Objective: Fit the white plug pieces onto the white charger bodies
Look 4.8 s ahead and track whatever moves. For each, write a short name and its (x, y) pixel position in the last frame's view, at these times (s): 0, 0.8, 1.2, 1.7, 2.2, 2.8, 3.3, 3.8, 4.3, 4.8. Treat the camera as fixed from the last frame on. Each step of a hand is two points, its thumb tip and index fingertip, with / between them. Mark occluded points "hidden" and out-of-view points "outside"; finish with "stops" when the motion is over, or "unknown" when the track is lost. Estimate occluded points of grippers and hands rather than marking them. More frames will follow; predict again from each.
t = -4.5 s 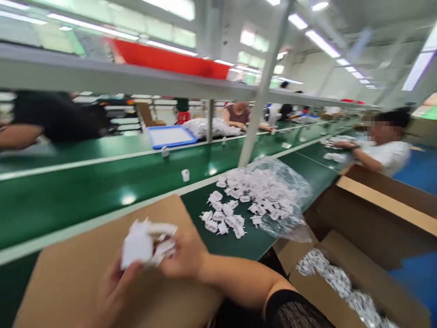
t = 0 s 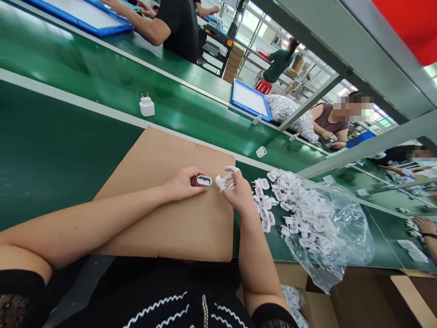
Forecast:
white charger body: (204, 180) (205, 181) (206, 181) (201, 161) (181, 136) (160, 111) stops
white charger body: (261, 152) (261, 152) (261, 152) (261, 152) (261, 152) (240, 144) (208, 182) (202, 183) stops
handful of white plug pieces: (223, 182) (212, 182) (210, 182) (231, 182) (223, 180) (212, 179) (225, 178) (212, 181) (210, 179) (207, 179)
left hand: (208, 189)/(206, 181) (208, 189)/(209, 180) (206, 188)/(206, 181) (210, 170)/(204, 166) unknown
right hand: (220, 183)/(221, 174) (213, 188)/(207, 179) (212, 189)/(205, 179) (229, 169)/(225, 170) (218, 184)/(220, 173) (212, 185)/(210, 176) (222, 177)/(221, 169) (214, 185)/(208, 173) (211, 187)/(203, 176) (211, 187)/(203, 183)

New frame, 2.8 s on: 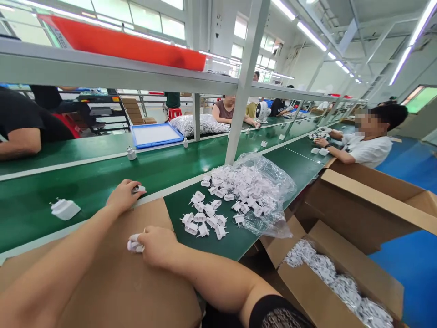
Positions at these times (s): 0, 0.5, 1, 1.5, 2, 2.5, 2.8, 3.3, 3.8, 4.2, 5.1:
white charger body: (140, 190) (105, 267) (87, 280) (83, 282) (85, 281) (105, 268) (102, 223) (81, 204) outside stops
handful of white plug pieces: (135, 244) (137, 237) (126, 251) (128, 250) (123, 253) (123, 255) hidden hidden hidden hidden hidden
handful of white plug pieces: hidden hidden hidden hidden hidden hidden hidden (173, 215) (166, 205) (152, 218) (178, 206)
left hand: (144, 191)/(142, 188) (133, 258)/(127, 250) (124, 267)/(126, 257) (124, 268)/(126, 254) (123, 268)/(122, 249) (120, 267)/(124, 259) (114, 224)/(110, 224) (92, 205)/(68, 202) (149, 255)/(148, 236) (147, 266)/(147, 241) (146, 267)/(148, 246)
right hand: (139, 250)/(132, 243) (125, 243)/(132, 230) (130, 254)/(117, 248) (135, 256)/(118, 254) (133, 256)/(122, 260) (127, 260)/(114, 250) (159, 210)/(169, 198) (178, 212)/(172, 206) (162, 208)/(164, 199) (145, 216)/(152, 212) (177, 204)/(174, 196)

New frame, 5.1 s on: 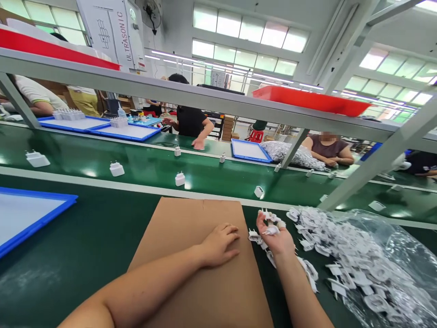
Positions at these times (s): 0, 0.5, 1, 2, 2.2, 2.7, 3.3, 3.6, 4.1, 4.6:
white charger body: (259, 192) (259, 192) (259, 192) (259, 192) (259, 192) (259, 192) (259, 192) (219, 190) (233, 211) (231, 222)
handful of white plug pieces: (272, 223) (292, 229) (276, 242) (293, 233) (290, 229) (260, 231) (266, 220) (261, 227) (247, 240) (242, 241)
left hand: (238, 256)/(241, 240) (238, 252)/(242, 239) (240, 251)/(244, 239) (239, 253)/(242, 242) (239, 253)/(242, 241) (242, 252)/(245, 240) (232, 203)/(233, 198) (211, 191)/(216, 183) (230, 214)/(225, 210) (234, 232)/(232, 227)
right hand: (272, 220)/(272, 212) (287, 225)/(289, 216) (269, 243)/(273, 233) (286, 213)/(285, 211) (284, 221)/(284, 220) (258, 229)/(259, 223) (265, 224)/(260, 222) (259, 219)/(254, 218) (249, 243)/(244, 237) (246, 243)/(240, 240)

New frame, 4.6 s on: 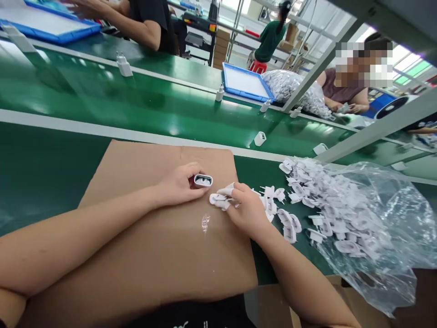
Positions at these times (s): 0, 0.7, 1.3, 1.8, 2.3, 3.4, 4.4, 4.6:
white charger body: (203, 180) (202, 186) (205, 189) (201, 132) (134, 113) stops
white charger body: (259, 138) (259, 138) (259, 138) (259, 138) (259, 138) (217, 185) (211, 169) (200, 136)
handful of white plug pieces: (221, 199) (220, 187) (219, 185) (253, 185) (258, 177) (226, 187) hidden hidden
left hand: (210, 189)/(208, 183) (213, 196)/(208, 192) (214, 195)/(211, 186) (205, 138)/(197, 138) (219, 137)/(224, 118) (223, 195)/(217, 188) (221, 180)/(213, 178) (211, 143)/(203, 140)
right hand: (225, 201)/(218, 197) (224, 188)/(212, 181) (226, 191)/(214, 190) (249, 178)/(253, 171) (255, 172)/(251, 167) (227, 187)/(219, 180) (254, 184)/(259, 166) (271, 202)/(271, 185)

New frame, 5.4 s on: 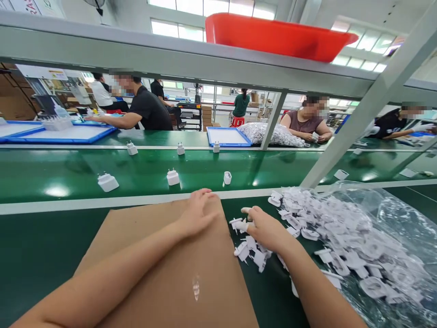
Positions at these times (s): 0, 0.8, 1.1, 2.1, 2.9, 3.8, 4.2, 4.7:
white charger body: (227, 178) (227, 178) (227, 178) (227, 178) (183, 184) (192, 238) (183, 241) (192, 242)
handful of white plug pieces: (247, 224) (231, 224) (240, 214) (223, 233) (217, 242) (225, 229) (214, 234) (212, 235)
left hand: (217, 210)/(216, 195) (217, 222)/(218, 213) (218, 224)/(218, 215) (218, 223)/(217, 214) (189, 185)/(187, 181) (214, 246)/(213, 235) (212, 244)/(206, 241) (212, 245)/(205, 229)
right hand: (247, 223)/(242, 212) (233, 227)/(235, 228) (239, 214)/(242, 217) (216, 228)/(215, 235) (222, 243)/(217, 243) (219, 231)/(217, 215) (219, 239)/(208, 232) (218, 241)/(213, 246)

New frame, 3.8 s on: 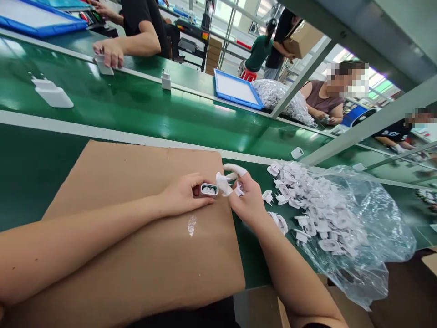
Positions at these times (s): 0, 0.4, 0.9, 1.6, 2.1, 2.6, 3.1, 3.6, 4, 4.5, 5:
white charger body: (209, 190) (202, 190) (209, 191) (219, 204) (220, 200) (224, 224) (217, 224) (227, 182) (226, 150) (188, 120) (190, 119)
white charger body: (297, 153) (297, 153) (297, 153) (297, 153) (297, 153) (297, 153) (297, 153) (297, 153) (297, 153) (297, 153) (249, 138)
handful of white plug pieces: (229, 186) (216, 189) (214, 189) (220, 193) (233, 204) (237, 222) (231, 229) (240, 199) (244, 188) (241, 184) (248, 172)
left hand: (214, 199)/(213, 190) (213, 197)/(205, 194) (211, 198)/(204, 183) (213, 198)/(205, 190) (212, 200)/(214, 195) (209, 241)/(220, 197) (203, 246)/(201, 210) (207, 180)/(199, 166) (205, 149)/(197, 143) (181, 125)/(167, 114) (229, 142)/(233, 131)
right hand: (223, 187)/(222, 172) (220, 194)/(210, 186) (219, 195)/(214, 199) (217, 195)/(212, 179) (212, 207)/(213, 178) (216, 220)/(218, 195) (209, 232)/(213, 202) (239, 196)/(230, 171) (255, 191)/(247, 186) (249, 190)/(243, 186) (245, 178)/(248, 167)

